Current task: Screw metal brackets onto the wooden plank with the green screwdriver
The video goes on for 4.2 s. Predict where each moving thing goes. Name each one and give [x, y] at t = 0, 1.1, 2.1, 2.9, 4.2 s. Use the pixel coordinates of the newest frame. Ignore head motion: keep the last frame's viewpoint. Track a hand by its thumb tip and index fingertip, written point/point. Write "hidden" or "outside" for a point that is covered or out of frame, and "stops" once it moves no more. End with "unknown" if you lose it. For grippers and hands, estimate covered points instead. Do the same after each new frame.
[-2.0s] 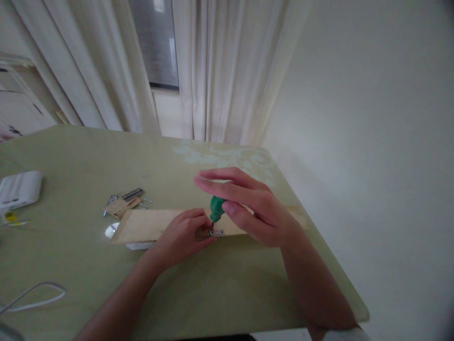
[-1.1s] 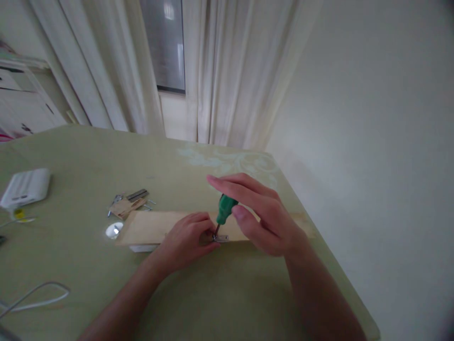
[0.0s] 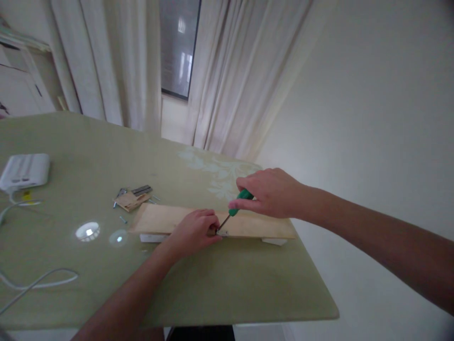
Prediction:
right hand: [231, 203]/[247, 194] [235, 211]/[240, 198] [230, 202]/[246, 198] [230, 209]/[238, 195] [227, 204]/[241, 195]

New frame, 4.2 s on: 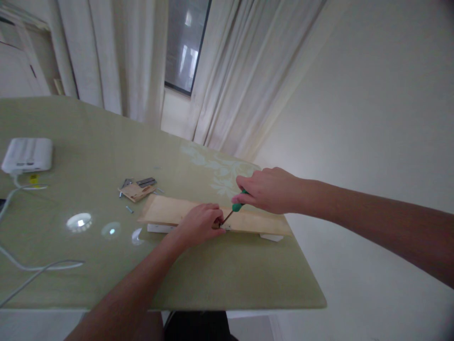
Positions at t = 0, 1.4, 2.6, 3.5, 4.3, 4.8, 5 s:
right hand: [235, 200]/[247, 192] [240, 205]/[241, 193] [239, 209]/[238, 192] [240, 213]/[241, 196] [232, 203]/[242, 194] [242, 216]/[233, 195] [233, 204]/[245, 193]

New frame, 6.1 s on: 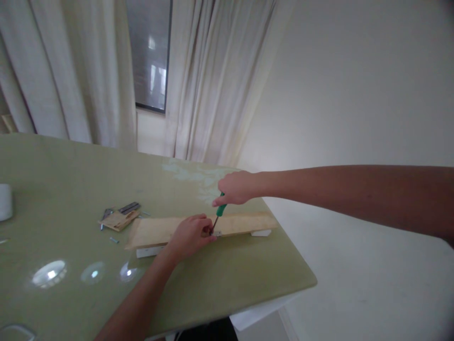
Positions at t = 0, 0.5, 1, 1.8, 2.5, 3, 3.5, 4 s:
green-handled screwdriver: [221, 210] [218, 213] [219, 209] [220, 212] [218, 210] [218, 212] [224, 214] [250, 222]
left hand: [213, 235]/[207, 235] [213, 236]/[208, 235] [212, 235]/[206, 235] [211, 236]/[207, 235] [212, 236]/[207, 234] [213, 235]/[207, 234] [212, 242]/[208, 232] [103, 241]/[113, 230]
right hand: [214, 207]/[225, 194] [221, 215]/[211, 201] [216, 211]/[227, 201] [214, 211]/[221, 201] [216, 213]/[213, 205] [218, 216]/[213, 209] [223, 214]/[224, 205] [257, 209]/[258, 206]

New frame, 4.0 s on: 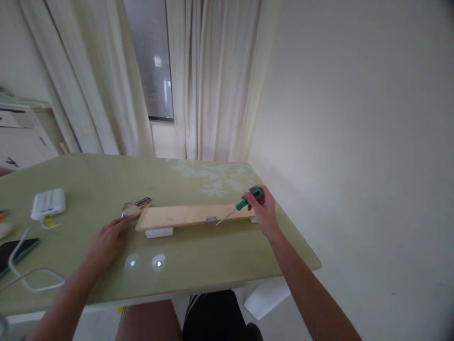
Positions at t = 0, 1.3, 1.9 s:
green-handled screwdriver: [241, 205] [242, 230] [242, 230]
left hand: [125, 227]/[133, 220] [217, 211]/[216, 211] [216, 212]/[215, 213]
right hand: [245, 192]/[250, 191] [251, 219]/[251, 221] [251, 219]/[252, 221]

